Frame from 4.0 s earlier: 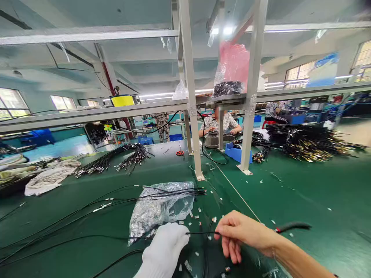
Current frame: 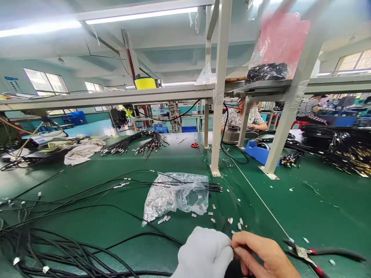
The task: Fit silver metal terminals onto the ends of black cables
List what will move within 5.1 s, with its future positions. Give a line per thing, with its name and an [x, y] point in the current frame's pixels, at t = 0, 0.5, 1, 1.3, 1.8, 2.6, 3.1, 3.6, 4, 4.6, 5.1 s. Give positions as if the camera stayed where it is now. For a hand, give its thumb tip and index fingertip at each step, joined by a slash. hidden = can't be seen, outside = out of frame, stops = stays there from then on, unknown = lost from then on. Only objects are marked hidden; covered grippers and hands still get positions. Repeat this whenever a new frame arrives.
silver metal terminal: hidden hidden hidden [241, 234] [235, 232] [230, 241] [231, 242] [236, 237] [234, 239] stops
left hand: [219, 249]/[227, 252] [216, 248]/[222, 253] [211, 229]/[218, 231] [212, 232]/[219, 234] [215, 238]/[223, 241] [215, 240]/[222, 243] [214, 239]/[218, 247] [214, 237]/[219, 242] [215, 238]/[220, 245] [214, 241]/[217, 249] [212, 237]/[215, 249]
right hand: [232, 244]/[234, 258] [234, 248]/[229, 258] [254, 222]/[252, 231] [251, 239]/[243, 241] [233, 231]/[231, 232] [234, 239]/[234, 253] [234, 237]/[234, 251] [236, 235]/[229, 237] [233, 237]/[228, 241] [233, 236]/[228, 241] [234, 238]/[225, 240]

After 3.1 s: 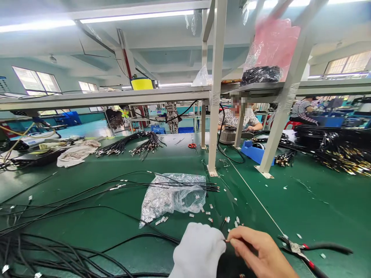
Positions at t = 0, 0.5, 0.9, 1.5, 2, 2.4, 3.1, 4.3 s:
left hand: [212, 239]/[215, 247] [212, 236]/[217, 241] [213, 237]/[218, 244] [212, 241]/[215, 249] [210, 236]/[213, 248] [212, 236]/[215, 248] [213, 242]/[215, 253] [217, 253]/[216, 255]
right hand: [231, 236]/[231, 250] [233, 233]/[226, 236] [230, 236]/[226, 240] [230, 234]/[225, 240] [231, 236]/[223, 239] [229, 234]/[230, 257] [224, 235]/[233, 262] [226, 240]/[233, 266]

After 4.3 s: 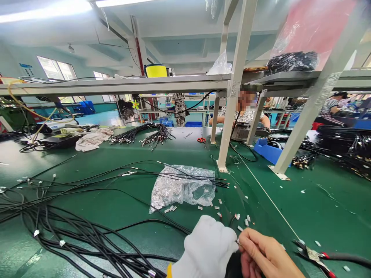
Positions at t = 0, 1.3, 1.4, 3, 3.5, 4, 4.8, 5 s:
thin black cable: [139, 200] [138, 198] [138, 196] [125, 211] [135, 198] [141, 152] [142, 174] hidden
silver metal terminal: [238, 242] [244, 231] [245, 225] hidden hidden hidden hidden hidden
left hand: [224, 246]/[225, 248] [215, 225]/[215, 232] [213, 222]/[216, 226] [183, 214]/[181, 212] [129, 204]/[126, 203] [122, 152]/[126, 149] [126, 173]/[128, 168] [117, 188]/[121, 182]
right hand: [238, 235]/[242, 260] [246, 225]/[250, 243] [250, 222]/[245, 235] unknown

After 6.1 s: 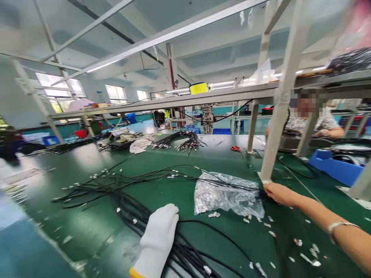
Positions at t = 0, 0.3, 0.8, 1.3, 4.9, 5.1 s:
thin black cable: hidden hidden hidden [186, 228] [204, 222] [205, 220]
left hand: [174, 216]/[176, 211] [172, 216]/[175, 212] [163, 212]/[166, 206] [161, 221]/[166, 212] [264, 244]/[267, 251] [259, 238]/[262, 243]
right hand: [261, 194]/[266, 197] [273, 189]/[272, 194] [257, 261]/[260, 268] [201, 244]/[204, 251] [320, 270]/outside [323, 267]/outside

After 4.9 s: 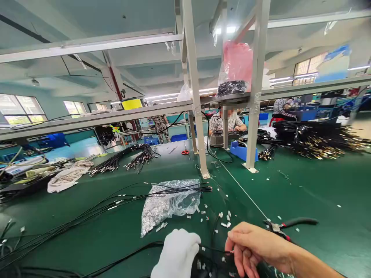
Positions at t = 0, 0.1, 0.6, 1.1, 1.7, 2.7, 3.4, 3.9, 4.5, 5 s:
thin black cable: [139, 249] [141, 246] [154, 240] [146, 241] [144, 239] [146, 243] [144, 241] [145, 241] [143, 238] [143, 244]
silver metal terminal: hidden hidden hidden hidden hidden [228, 223] [229, 230] [226, 232] [224, 234] [221, 237]
left hand: [190, 240]/[197, 244] [191, 236]/[195, 239] [207, 231]/[213, 237] unknown
right hand: [224, 238]/[228, 253] [224, 235]/[233, 254] [226, 209]/[237, 229] [224, 227]/[223, 235] [229, 209]/[238, 221] [229, 216]/[231, 229] [227, 228]/[230, 235] [222, 229]/[224, 235] [224, 231]/[224, 237] [225, 238]/[218, 239]

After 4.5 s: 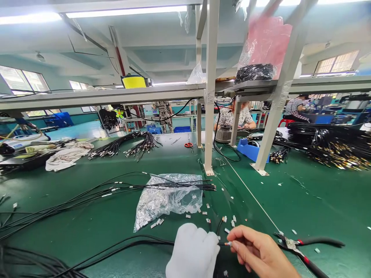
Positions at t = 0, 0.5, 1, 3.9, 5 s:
thin black cable: [133, 237] [134, 244] [133, 244] [71, 250] [135, 186]
left hand: [209, 242]/[212, 249] [210, 244]/[215, 248] [212, 248]/[218, 242] outside [117, 196]/[123, 187]

